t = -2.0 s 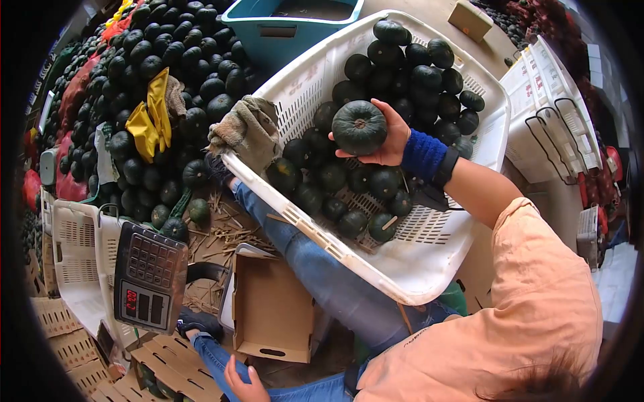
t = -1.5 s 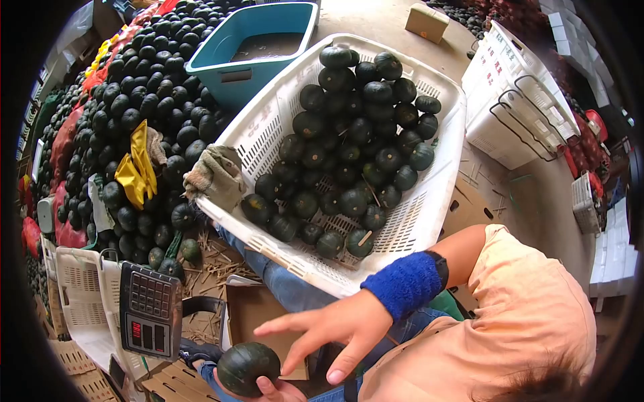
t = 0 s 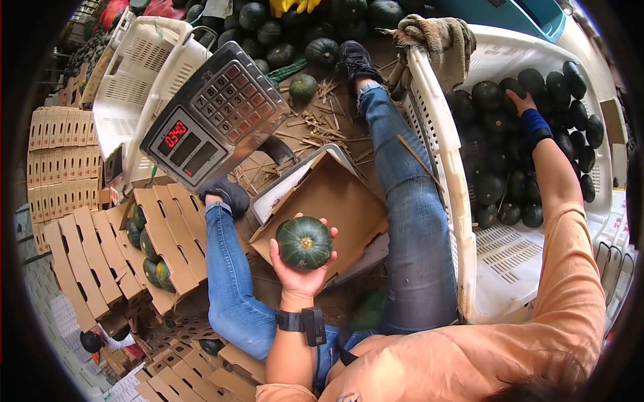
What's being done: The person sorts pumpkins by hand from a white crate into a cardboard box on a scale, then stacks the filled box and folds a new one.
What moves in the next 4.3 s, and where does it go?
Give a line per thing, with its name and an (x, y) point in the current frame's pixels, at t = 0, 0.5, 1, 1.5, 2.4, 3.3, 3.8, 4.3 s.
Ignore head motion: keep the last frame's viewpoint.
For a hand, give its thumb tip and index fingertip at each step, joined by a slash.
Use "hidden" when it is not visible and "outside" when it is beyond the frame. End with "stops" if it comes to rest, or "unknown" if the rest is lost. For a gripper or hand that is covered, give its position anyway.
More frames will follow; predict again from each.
dark green pumpkin: (304, 243) (311, 262) (307, 269) stops
dark green pumpkin: (513, 90) (534, 147) (319, 234) (331, 231) hidden hidden (318, 233) (318, 233)
dark green pumpkin: hidden hidden (554, 125) (557, 139) (328, 196) stops
dark green pumpkin: hidden hidden hidden hidden (531, 165) (526, 286) (504, 269) (505, 227)
left hand: (275, 238)/(301, 215) (321, 267)/(308, 248) (342, 249)/(319, 209) (345, 232)/(330, 204) (335, 220)/(326, 192) (453, 296)/(454, 269) (444, 342)/(455, 332) (405, 324)/(404, 319)
right hand: (507, 87)/(516, 85) (556, 151)/(538, 141) (553, 125)/(561, 113) (569, 142)/(562, 125) (563, 160)/(523, 148) (509, 308)/(535, 279) (497, 281)/(499, 249) (549, 216)/(556, 210)

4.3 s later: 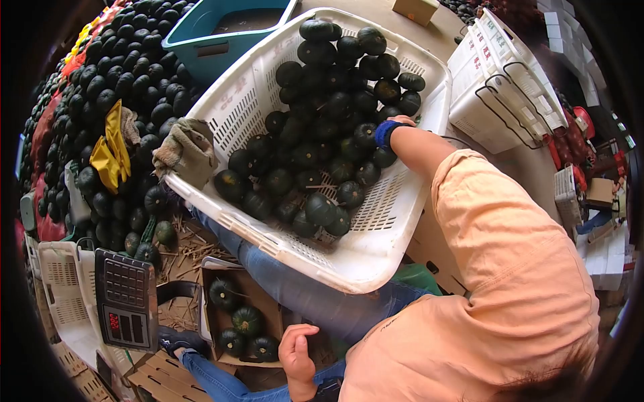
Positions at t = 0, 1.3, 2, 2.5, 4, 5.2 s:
cardboard box: (241, 317) (241, 317) (243, 318) (244, 311) outside hidden
cardboard box: hidden hidden outside outside outside (238, 319)
dark green pumpkin: hidden (322, 245) hidden hidden outside hidden
left hand: (306, 337)/(314, 333) (269, 280)/(245, 284) (293, 364)/(269, 362) (250, 346)/(258, 344) outside (275, 338)/(270, 324)
right hand: (397, 139)/(400, 129) (319, 222)/(274, 241) (263, 298)/(246, 284) (233, 285)/(236, 264) (264, 186)/(259, 183) (329, 183)/(321, 165)

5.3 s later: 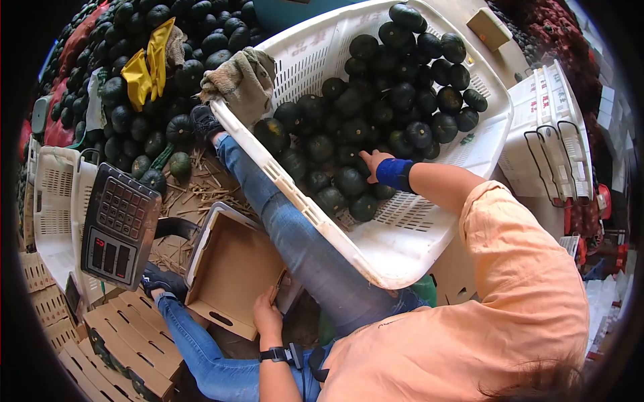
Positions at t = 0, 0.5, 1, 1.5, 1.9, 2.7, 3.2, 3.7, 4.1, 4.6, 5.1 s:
dark green pumpkin: (368, 166) (353, 183) (230, 262) (233, 244) stops
dark green pumpkin: hidden hidden (344, 180) (330, 168) (227, 290) (229, 279) (233, 277) stops
dark green pumpkin: hidden hidden hidden hidden (343, 160) (350, 152) (242, 274) (266, 263) stops
dark green pumpkin: hidden hidden hidden hidden hidden hidden hidden (312, 146) (348, 150) (239, 311) (249, 301)
left hand: (272, 306)/(271, 289) (245, 305)/(248, 266) (223, 257)/(212, 248) (228, 266)/(199, 229) (197, 308)/(213, 264) (240, 279)/(215, 273) (245, 288)/(199, 265) (268, 262)/(253, 255) (243, 276)/(219, 275) (228, 334)/(213, 289) (264, 304)/(223, 292)
right hand: (370, 179)/(363, 154) (390, 195)/(317, 159) (348, 194)/(339, 168) (365, 191)/(314, 126) (339, 151)/(332, 139) (352, 136)/(337, 146) (326, 144)/(294, 144) (318, 168)/(305, 146) (359, 110)/(322, 132) (330, 174)/(324, 167) (373, 217)/(348, 197)

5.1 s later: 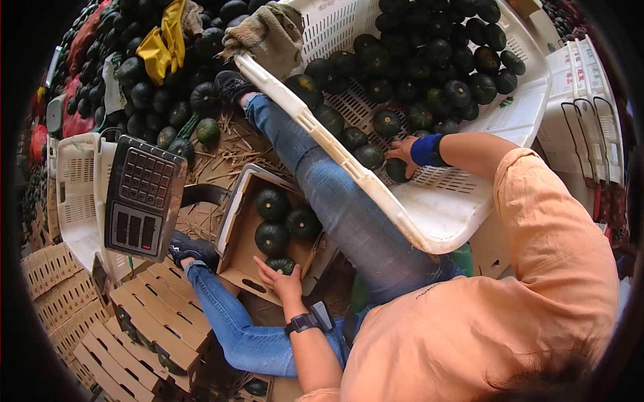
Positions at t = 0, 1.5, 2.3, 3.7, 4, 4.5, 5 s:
cardboard box: (277, 236) (277, 236) (273, 233) (146, 344) (146, 344) (146, 344) hidden
cardboard box: hidden (294, 401) (294, 401) (316, 395) (320, 390) (217, 399) (265, 252)
dark green pumpkin: (399, 168) (242, 257) (161, 378) (161, 378) (161, 378) hidden hidden
left hand: (297, 269)/(254, 257) (258, 255)/(223, 256) (257, 290)/(263, 293) outside outside outside/(260, 398) (289, 279)/(304, 278)
right hand: (411, 177)/(385, 157) (252, 208)/(242, 201) (266, 191)/(277, 178) (339, 113)/(328, 110) (343, 121)/(330, 120) (342, 121)/(331, 118) (395, 78)/(389, 74)

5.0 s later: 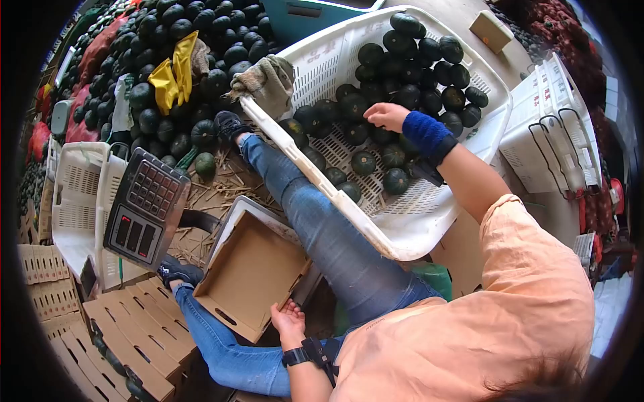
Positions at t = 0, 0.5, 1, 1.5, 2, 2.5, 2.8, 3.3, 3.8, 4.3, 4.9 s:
cardboard box: (252, 276) (257, 263) stops
dark green pumpkin: (363, 163) (357, 157) (291, 244) (255, 253) (255, 234) stops
dark green pumpkin: (395, 181) (395, 181) (395, 181) (392, 182) (354, 138) (258, 254) (249, 271) (251, 267) (248, 268) stops
dark green pumpkin: (348, 192) (348, 192) (348, 192) (348, 192) (348, 192) (347, 193) (339, 170) (368, 115) (341, 128) (274, 257) (285, 247)
dark green pumpkin: hidden hidden hidden hidden hidden hidden hidden hidden (369, 77) (354, 103) (334, 95)
left hand: (274, 301)/(288, 301) (277, 289)/(296, 291) (290, 261)/(258, 228) (248, 246)/(240, 247) (236, 237)/(230, 226) (235, 272)/(255, 235) (230, 277)/(242, 261) (263, 271)/(241, 259) (290, 252)/(246, 232) (264, 257)/(255, 252) (248, 246)/(239, 222)
right hand: (367, 120)/(362, 118) (350, 166)/(344, 153) (367, 146)/(329, 134) (395, 183)/(378, 175) (349, 127)/(339, 130) (354, 208)/(339, 186) (341, 181)/(337, 161) (394, 84)/(347, 89) (373, 126)/(329, 98) (363, 107)/(362, 93) (334, 94)/(328, 72)

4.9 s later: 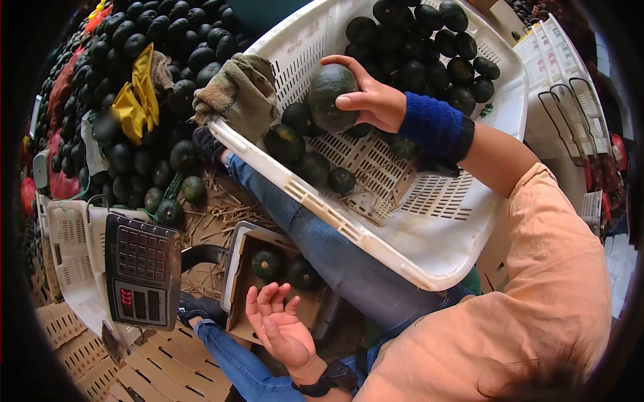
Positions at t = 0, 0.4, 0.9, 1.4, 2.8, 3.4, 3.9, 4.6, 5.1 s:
cardboard box: (277, 289) (277, 289) (277, 289) (277, 289) (267, 302) outside outside stops
dark green pumpkin: (334, 97) (279, 335) (286, 329) (284, 341) outside stops
dark green pumpkin: hidden (351, 125) (349, 138) (317, 159) outside stops
left hand: (268, 320)/(248, 284) (278, 337)/(265, 317) (286, 309)/(250, 313) (297, 319)/(261, 321) (267, 347)/(277, 346) unknown
right hand: (338, 101)/(319, 65) (349, 128)/(340, 115) (340, 133)/(335, 123) (343, 289)/(239, 242) (259, 251)/(269, 246) unknown

